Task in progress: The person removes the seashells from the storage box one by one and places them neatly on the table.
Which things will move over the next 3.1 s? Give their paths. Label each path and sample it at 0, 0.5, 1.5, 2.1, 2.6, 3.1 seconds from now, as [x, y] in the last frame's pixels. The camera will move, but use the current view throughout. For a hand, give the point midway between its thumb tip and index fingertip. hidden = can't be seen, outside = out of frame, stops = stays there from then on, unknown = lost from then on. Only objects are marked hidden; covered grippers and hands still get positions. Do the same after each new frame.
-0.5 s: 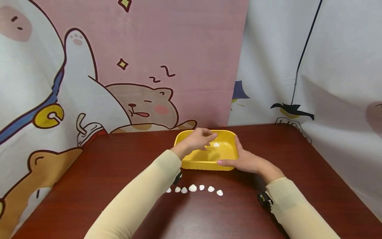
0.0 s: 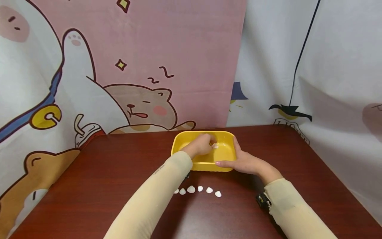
small white seashell: [215, 146] [217, 149] [226, 153] [227, 145] [184, 159] hidden
left hand: [220, 145] [221, 150] [231, 155] [233, 146] [189, 159] unknown

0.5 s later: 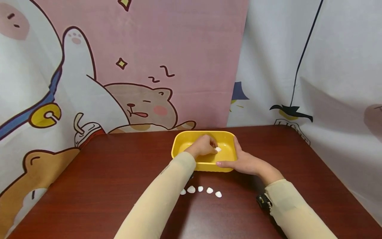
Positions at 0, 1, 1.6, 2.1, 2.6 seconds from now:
small white seashell: [218, 149] [227, 154] [228, 145] [185, 159] hidden
left hand: [221, 150] [232, 155] [234, 147] [190, 159] unknown

